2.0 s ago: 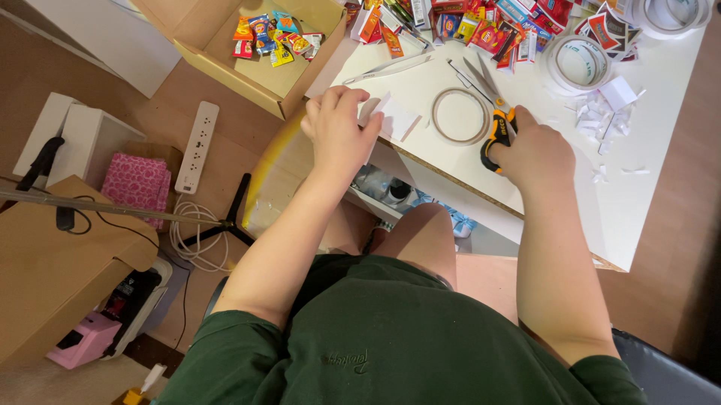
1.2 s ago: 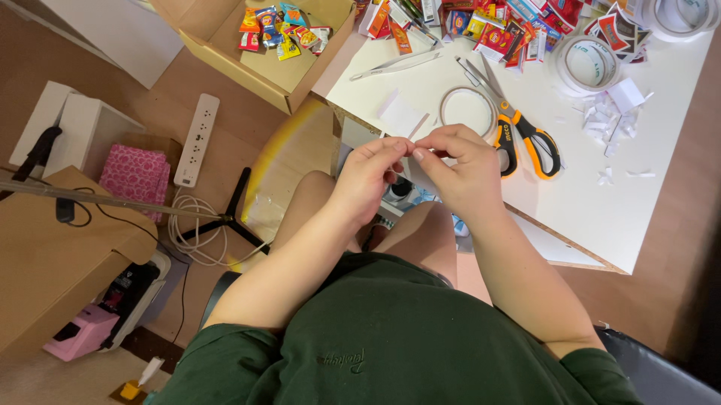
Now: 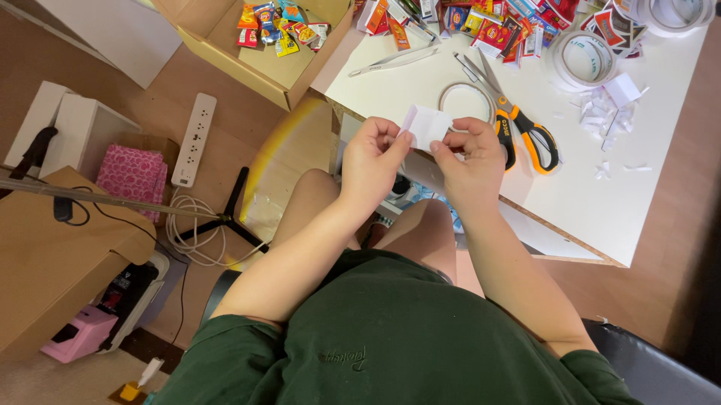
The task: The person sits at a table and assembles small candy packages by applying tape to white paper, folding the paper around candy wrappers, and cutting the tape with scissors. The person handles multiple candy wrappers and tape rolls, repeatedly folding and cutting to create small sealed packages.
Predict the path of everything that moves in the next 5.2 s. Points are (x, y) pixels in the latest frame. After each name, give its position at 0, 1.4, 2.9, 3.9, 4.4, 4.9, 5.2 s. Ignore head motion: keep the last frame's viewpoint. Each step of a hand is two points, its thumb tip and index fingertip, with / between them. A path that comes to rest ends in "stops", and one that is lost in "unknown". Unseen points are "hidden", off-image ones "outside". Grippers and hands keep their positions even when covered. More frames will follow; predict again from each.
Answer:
small folded white paper: (426, 126) (389, 100) stops
small piece of white tape: (453, 130) (482, 156) (451, 171) (452, 176) (450, 174) (444, 177) (441, 181)
left hand: (408, 136)/(401, 138) (434, 139)/(440, 133) (450, 168)/(452, 168) (437, 168)/(447, 172) (444, 174)/(445, 174) (436, 171)/(441, 176) (438, 171)/(440, 178)
right hand: (434, 145)/(454, 125) (489, 158)/(485, 155) (464, 173)/(453, 165) (460, 169)/(476, 147) (453, 169)/(472, 150) (450, 175)/(461, 156) (438, 183)/(464, 154)

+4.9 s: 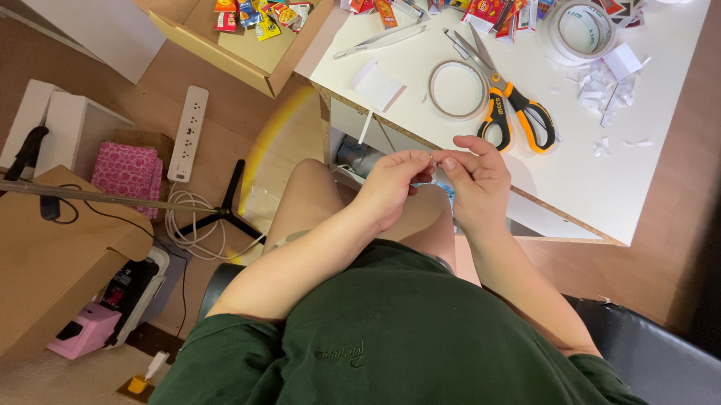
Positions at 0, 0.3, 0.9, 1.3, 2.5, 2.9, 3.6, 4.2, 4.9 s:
orange and black scissors: (502, 90) (502, 90) (502, 90) (502, 90) (523, 85) (576, 62) stops
thin tape roll: (457, 89) (457, 89) (457, 89) (457, 89) (457, 89) (457, 89) (484, 93) (505, 78) (505, 78)
long narrow black and white strip: (464, 52) (464, 52) (464, 52) (464, 52) (464, 52) (464, 52) (464, 52) (480, 37) (481, 41)
left hand: (429, 157)/(434, 162) (431, 157)/(433, 164) (435, 163)/(438, 167) (421, 153)/(418, 175) (420, 163)/(421, 160) (401, 164)/(402, 161) (397, 163)/(399, 161) (386, 169)/(390, 166) (393, 167)/(395, 165)
right hand: (443, 161)/(454, 141) (431, 170)/(456, 138) (465, 158)/(485, 137) (553, 131)/(562, 135) (512, 108)/(521, 83) (493, 101)/(501, 83) (470, 114)/(473, 115) (493, 51)/(480, 48) (482, 62)/(492, 59)

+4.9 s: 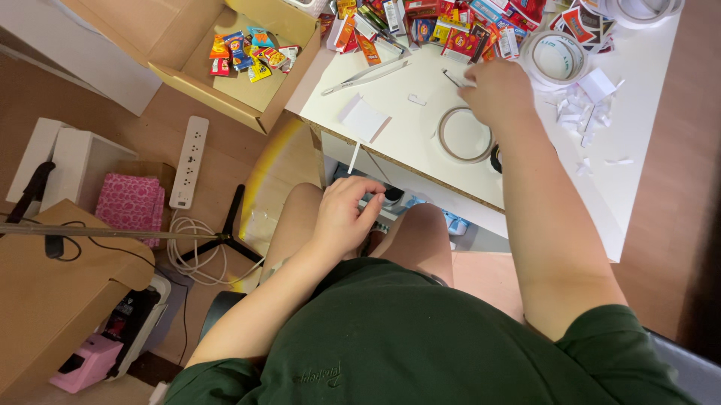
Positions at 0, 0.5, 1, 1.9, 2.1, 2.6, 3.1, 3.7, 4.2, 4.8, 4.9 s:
long narrow black and white strip: hidden (481, 90) (450, 95) (464, 91) (456, 69) (423, 112) (419, 183) (415, 171) (430, 179) (424, 181) (424, 182)
long narrow black and white strip: (453, 80) (483, 96) (456, 98) (459, 112) (445, 103) (433, 94) stops
left hand: (380, 196)/(383, 193) (382, 196)/(386, 193) (445, 107)/(437, 80) (444, 58)/(449, 53) (415, 20)/(419, 12) (343, 93)/(346, 94) (406, 198)/(409, 192) (405, 178)/(409, 174) (413, 180)/(406, 160) (411, 182)/(416, 165) (411, 184)/(418, 167)
right hand: (463, 91)/(472, 88) (480, 83)/(479, 78) (462, 101)/(458, 93) (479, 122)/(471, 111) (482, 122)/(480, 124) (501, 132)/(497, 123) (430, 180)/(426, 173) (412, 181)/(415, 151) (423, 187)/(417, 169) (437, 178)/(438, 167) (435, 183)/(439, 174)

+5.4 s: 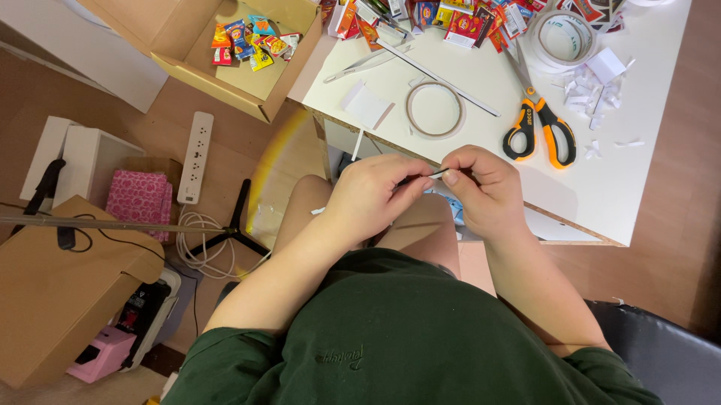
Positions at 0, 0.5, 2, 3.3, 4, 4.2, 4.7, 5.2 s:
orange and black scissors: (532, 101) (532, 101) (520, 108) (468, 150) (471, 146) (472, 147) (531, 127) (539, 126)
long narrow black and white strip: (434, 174) (438, 171) (428, 123) (396, 98) (403, 100) (405, 93) (576, 36) (419, 67)
left hand: (429, 177)/(432, 171) (434, 176)/(439, 173) (439, 97)/(442, 101) (413, 80)/(419, 82) (432, 72)/(431, 80) (437, 65)/(437, 69) (559, 35)/(548, 48) (515, 58)/(508, 64)
right hand: (446, 170)/(444, 171) (448, 169)/(446, 173) (504, 149)/(524, 117) (474, 194)/(469, 165) (474, 192)/(467, 161) (481, 195)/(472, 163) (514, 170)/(513, 148) (520, 166)/(520, 156)

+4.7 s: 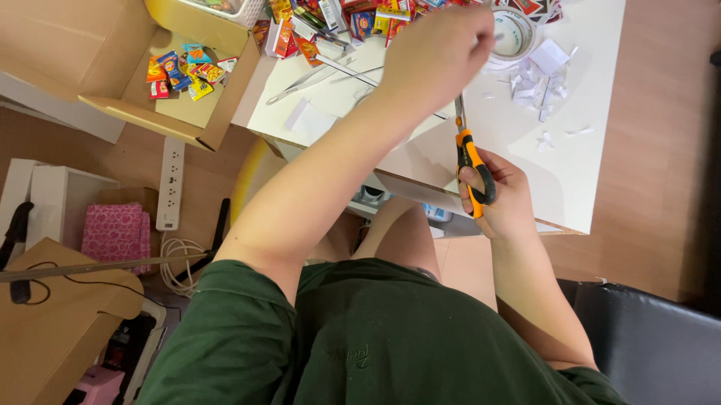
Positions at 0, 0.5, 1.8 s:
orange and black scissors: (463, 132) (469, 131) (401, 171)
long narrow black and white strip: (496, 37) (359, 79) (403, 98)
left hand: (482, 37)/(473, 51) (451, 60)/(446, 66) (354, 76)/(355, 88)
right hand: (462, 172)/(462, 149) (469, 166)/(471, 155) (428, 214)/(407, 192)

